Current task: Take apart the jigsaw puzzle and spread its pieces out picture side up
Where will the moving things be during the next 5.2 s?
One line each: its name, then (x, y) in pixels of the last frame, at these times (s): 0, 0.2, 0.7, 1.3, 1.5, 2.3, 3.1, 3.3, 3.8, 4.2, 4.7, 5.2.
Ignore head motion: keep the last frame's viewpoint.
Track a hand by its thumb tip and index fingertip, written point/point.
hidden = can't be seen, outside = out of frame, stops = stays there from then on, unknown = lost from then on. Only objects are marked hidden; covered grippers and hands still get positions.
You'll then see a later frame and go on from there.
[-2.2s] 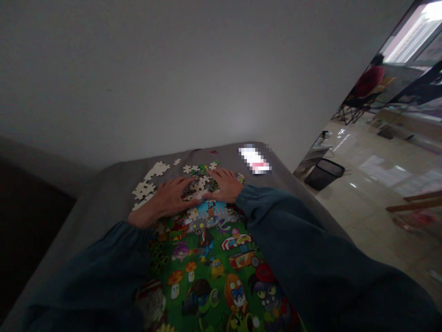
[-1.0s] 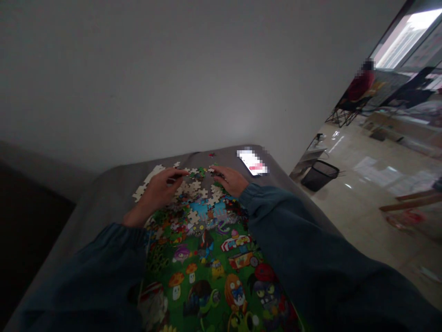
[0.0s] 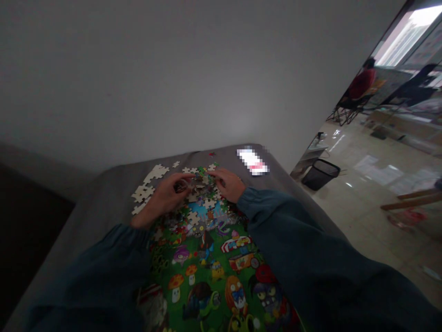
pile of loose jigsaw pieces: (200, 192) (201, 193) (202, 195) (203, 196) (202, 196) (201, 197) (196, 201) (197, 200) (195, 198) (197, 198) (195, 197) (191, 197)
left hand: (191, 189)/(194, 177) (188, 183)/(189, 174) (198, 199)/(194, 196) (198, 199)/(199, 187) (199, 195)/(198, 186) (197, 185)/(196, 185) (167, 227)/(165, 198) (171, 216)/(171, 198) (171, 197)/(173, 194) (179, 203)/(174, 190) (188, 196)/(185, 187) (179, 182)/(180, 178)
right hand: (218, 182)/(204, 174) (217, 179)/(209, 171) (212, 196)/(212, 180) (217, 182)/(207, 176) (206, 188)/(202, 181) (205, 188)/(201, 186) (217, 199)/(222, 184) (217, 198)/(216, 185) (219, 180)/(210, 179) (210, 190)/(209, 180) (206, 190)/(203, 182) (210, 188)/(203, 184)

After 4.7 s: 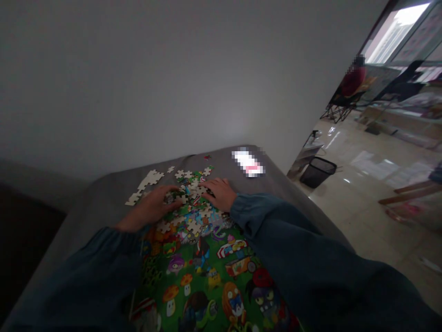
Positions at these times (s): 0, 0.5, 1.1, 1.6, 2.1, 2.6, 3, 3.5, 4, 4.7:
pile of loose jigsaw pieces: (191, 202) (187, 202) (184, 208) (187, 207) (188, 206) (187, 206) (191, 205) (188, 206) (190, 205) (192, 205)
long section of joined jigsaw pieces: (151, 179) (151, 179) (153, 178) (155, 178) (166, 185) (174, 176) hidden hidden hidden hidden
left hand: (184, 201)/(181, 192) (174, 187)/(176, 183) (171, 179)/(171, 173) (168, 182)/(159, 170) (175, 188)/(174, 183) (165, 173)/(167, 170) (184, 192)/(187, 186) (170, 175)/(173, 175) (178, 185)/(183, 180) (183, 189)/(187, 179)

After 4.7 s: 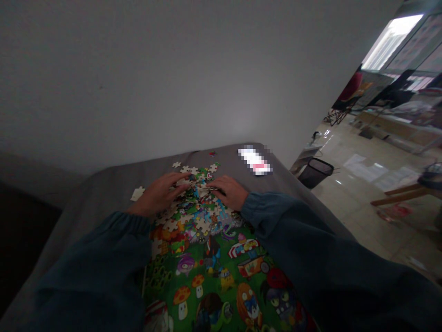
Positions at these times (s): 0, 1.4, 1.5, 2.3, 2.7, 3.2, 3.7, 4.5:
left hand: (189, 185)/(191, 175) (197, 192)/(198, 185) (194, 187)/(198, 184) (191, 187)/(196, 179) (184, 172)/(186, 170) (187, 215)/(179, 198) (182, 201)/(182, 186) (169, 234)/(167, 208)
right hand: (212, 191)/(205, 188) (209, 190)/(205, 173) (209, 180)/(204, 169) (207, 188)/(199, 177) (225, 172)/(221, 166) (218, 204)/(217, 186) (215, 186)/(206, 173) (209, 215)/(202, 204)

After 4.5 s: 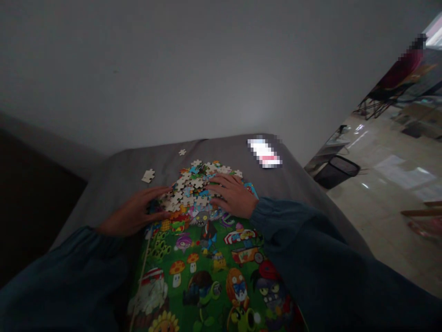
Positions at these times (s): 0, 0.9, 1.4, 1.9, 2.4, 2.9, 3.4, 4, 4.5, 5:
pile of loose jigsaw pieces: (198, 185) (199, 177) (201, 177) (203, 175) (202, 176) (201, 177) (203, 177) (204, 177) (205, 173) (204, 172)
left hand: (171, 214)/(173, 190) (189, 209)/(192, 197) (188, 209)/(190, 198) (186, 203)/(188, 201) (184, 208)/(184, 194) (176, 206)/(175, 188) (159, 184)/(160, 178) (174, 187)/(177, 181) (189, 202)/(195, 195) (189, 204)/(194, 188)
right hand: (211, 201)/(204, 190) (212, 201)/(204, 190) (209, 211)/(201, 201) (209, 205)/(205, 200) (216, 191)/(213, 185) (225, 193)/(220, 181) (241, 173)/(232, 167) (230, 183)/(225, 181) (223, 194)/(218, 192) (224, 193)/(216, 182)

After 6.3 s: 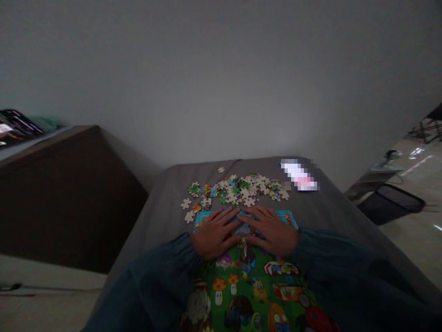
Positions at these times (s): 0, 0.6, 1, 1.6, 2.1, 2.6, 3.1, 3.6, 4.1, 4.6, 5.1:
cartoon puzzle board: (252, 279) (243, 274) stops
blue jigsaw piece: hidden hidden hidden hidden hidden (287, 185) (287, 185) (287, 185) (286, 198) stops
left hand: (241, 239)/(245, 220) (219, 218)/(225, 207) (215, 209)/(214, 195) (227, 216)/(228, 213) (209, 179)/(209, 180) (225, 207)/(223, 210) (225, 202)/(221, 206) (231, 206)/(229, 199) (227, 201)/(226, 200) (224, 201)/(227, 196) (223, 202)/(225, 198)
right hand: (246, 236)/(238, 216) (268, 204)/(259, 194) (256, 204)/(252, 190) (257, 211)/(258, 210) (256, 180)/(256, 182) (246, 204)/(242, 196) (246, 195)/(247, 195) (247, 194)/(247, 191) (284, 194)/(279, 191) (285, 182)/(285, 184) (276, 183)/(275, 178)

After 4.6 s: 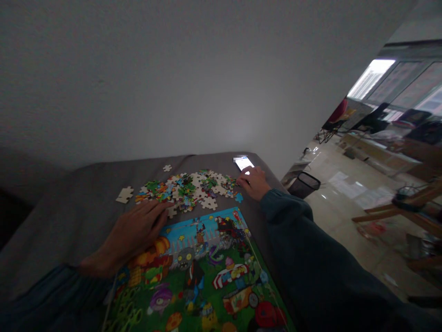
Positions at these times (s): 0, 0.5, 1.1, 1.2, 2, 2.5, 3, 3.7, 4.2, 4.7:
cartoon puzzle board: (193, 291) (193, 291) (193, 291) (193, 291) (189, 276) (195, 274) (195, 268) stops
green jigsaw piece: hidden hidden (225, 180) (225, 180) (226, 162) (223, 170) hidden hidden (223, 170) (223, 170)
small multicoloured jigsaw piece: hidden hidden hidden hidden (220, 182) (220, 182) (220, 182) (221, 183) (228, 165) hidden
left hand: (167, 213)/(173, 205) (166, 215)/(171, 207) (164, 220)/(167, 212) (162, 221)/(165, 213) (174, 239)/(183, 227) (176, 245)/(188, 236) (172, 246)/(186, 235) stops
right hand: (237, 181)/(237, 183) (229, 183)/(228, 177) (230, 181)/(228, 175) (227, 183)/(225, 178) (226, 165)/(225, 165) (225, 168)/(222, 166) (219, 176)/(218, 174) (220, 183)/(221, 180) (229, 165)/(227, 165) (216, 194)/(220, 188)

